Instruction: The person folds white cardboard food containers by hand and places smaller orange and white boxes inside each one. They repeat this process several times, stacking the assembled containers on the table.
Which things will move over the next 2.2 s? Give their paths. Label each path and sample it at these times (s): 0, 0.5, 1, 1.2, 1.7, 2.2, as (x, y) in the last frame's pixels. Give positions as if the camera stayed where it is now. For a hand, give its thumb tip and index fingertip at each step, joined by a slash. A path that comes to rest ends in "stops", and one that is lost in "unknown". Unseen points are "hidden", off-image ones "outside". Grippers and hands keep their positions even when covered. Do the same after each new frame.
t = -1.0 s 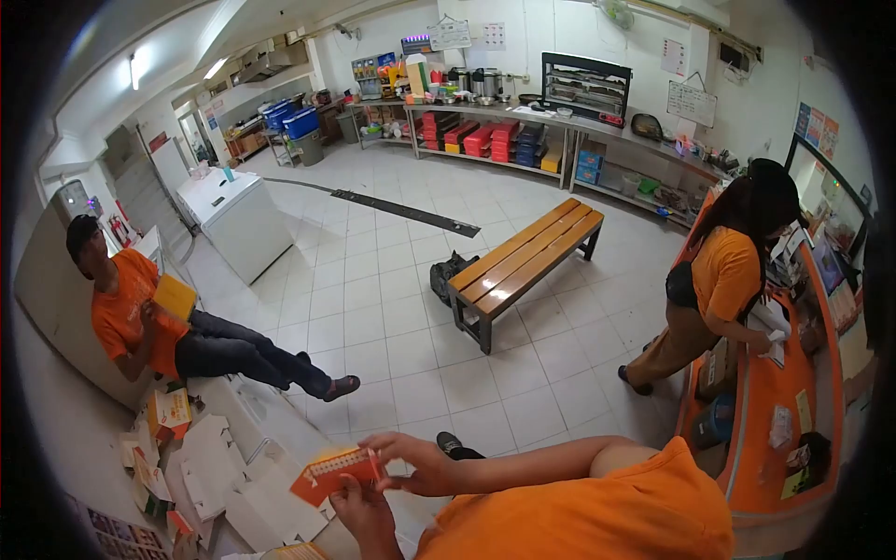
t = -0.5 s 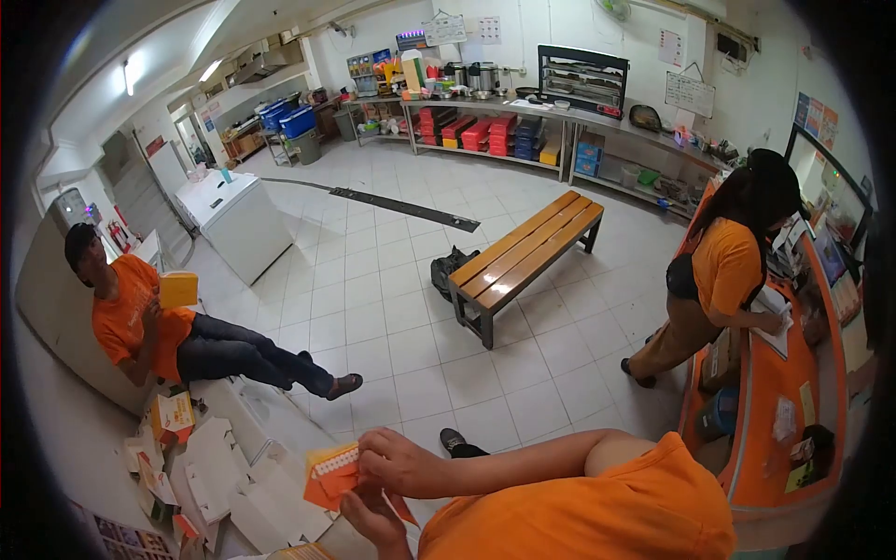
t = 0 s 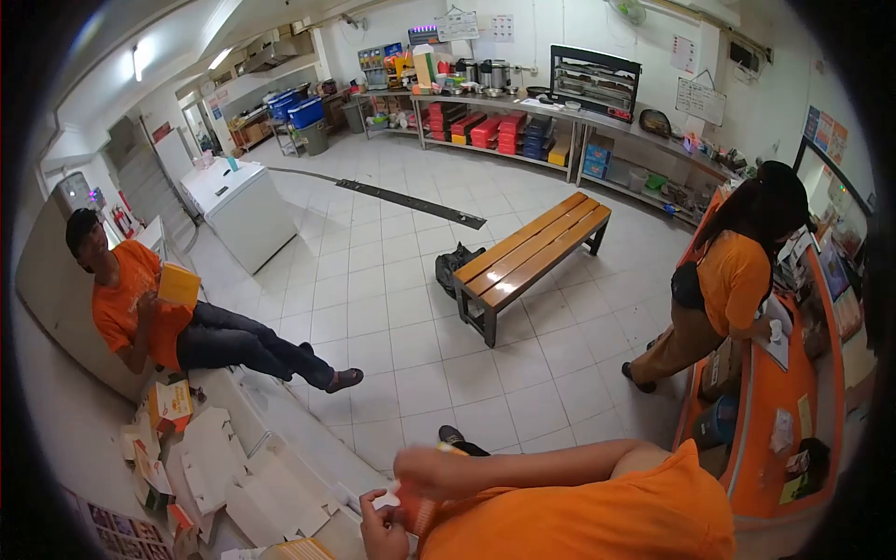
orange and white cardboard food box: (413, 504) (371, 487) (335, 532) (335, 547) outside outside
left hand: (398, 509)/(383, 494) (426, 496)/(366, 482) (365, 537)/(303, 529) (323, 545)/(297, 553) outside outside
right hand: (406, 488)/(404, 476) (375, 489)/(371, 491) (339, 505)/(330, 495) (303, 510)/(294, 502) outside/(249, 559) (262, 558)/outside

